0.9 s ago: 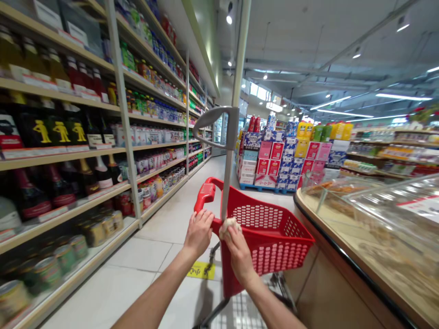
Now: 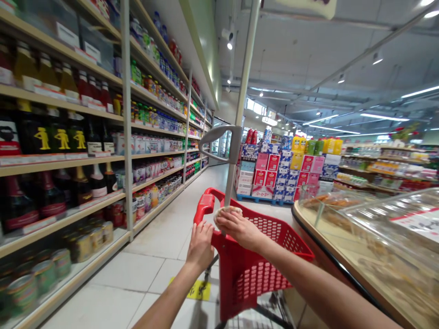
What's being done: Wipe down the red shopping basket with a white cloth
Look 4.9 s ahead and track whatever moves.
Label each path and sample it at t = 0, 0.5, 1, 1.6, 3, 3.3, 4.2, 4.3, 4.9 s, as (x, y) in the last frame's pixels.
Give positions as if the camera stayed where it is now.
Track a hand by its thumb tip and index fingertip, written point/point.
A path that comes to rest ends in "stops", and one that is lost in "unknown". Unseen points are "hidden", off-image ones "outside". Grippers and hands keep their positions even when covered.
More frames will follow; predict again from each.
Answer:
white cloth: (225, 215) (224, 214) (271, 245) (256, 239) (296, 273) (286, 256) (234, 282) (229, 264) (223, 231)
left hand: (207, 244)/(215, 228) (207, 245)/(215, 227) (205, 242)/(213, 227) (232, 251)/(241, 234) (230, 248)/(234, 233) (230, 250)/(234, 234) (193, 246)/(202, 224) (192, 247)/(202, 224) (202, 246)/(209, 229)
right hand: (226, 215)/(214, 211) (235, 227)/(225, 220) (266, 248)/(258, 237) (269, 254)/(258, 240) (301, 289)/(292, 272) (293, 285)/(284, 269) (238, 283)/(229, 275) (233, 276)/(224, 266) (225, 246)/(220, 229)

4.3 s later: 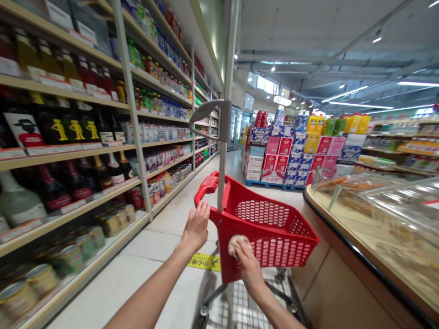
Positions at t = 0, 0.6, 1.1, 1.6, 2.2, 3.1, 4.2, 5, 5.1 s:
red shopping basket cart: (255, 230) (255, 233) (258, 229) (256, 226) (256, 225) (257, 225) (251, 222) (254, 228) (254, 227)
white cloth: (236, 244) (229, 214) (255, 223) (246, 225) (235, 228) (276, 255) (302, 252) (259, 222) (235, 214)
left hand: (201, 227)/(209, 207) (210, 227)/(216, 211) (224, 229)/(231, 213) (229, 230)/(235, 214) (225, 222)/(233, 214) (240, 232)/(248, 219) (235, 233)/(242, 218) (202, 213)/(205, 201) (205, 211)/(207, 200)
right hand: (240, 255)/(232, 245) (232, 228)/(226, 212) (262, 230)/(253, 221) unknown

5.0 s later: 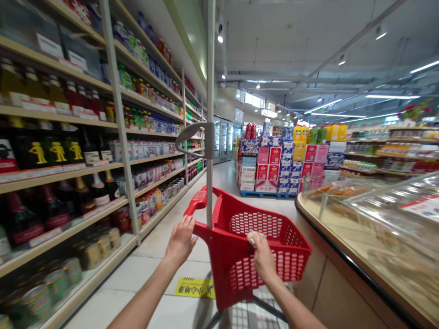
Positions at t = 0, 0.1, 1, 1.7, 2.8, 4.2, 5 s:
white cloth: (252, 238) (226, 231) (242, 232) (277, 239) (251, 226) (225, 220) (225, 219)
left hand: (191, 233)/(194, 219) (194, 230)/(196, 219) (220, 240)/(221, 233) (236, 232)/(236, 222) (239, 243)/(243, 225) (232, 224)/(235, 219) (232, 225)/(237, 218)
right hand: (259, 245)/(249, 233) (236, 241)/(228, 228) (248, 239)/(240, 227) (286, 252)/(274, 240) (272, 237)/(259, 225) (276, 238)/(270, 226) (277, 236)/(275, 220)

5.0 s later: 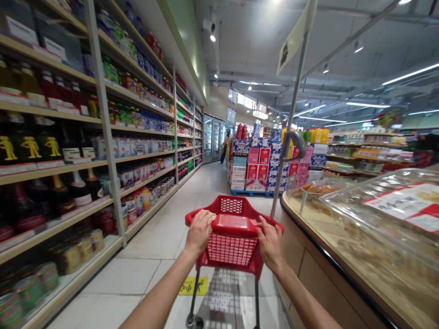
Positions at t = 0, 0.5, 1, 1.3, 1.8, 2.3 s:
white cloth: (213, 218) (244, 224) (244, 224) (244, 224) (244, 225) (230, 225)
left hand: (219, 222)/(224, 216) (234, 225)/(240, 222) (242, 229)/(248, 224) (237, 229)/(243, 224) (243, 225)/(250, 223) (238, 222)/(244, 219)
right hand: (260, 231)/(259, 217) (264, 236)/(262, 220) (264, 237)/(262, 222) (264, 237)/(262, 222) (272, 237)/(273, 221) (272, 231)/(269, 218)

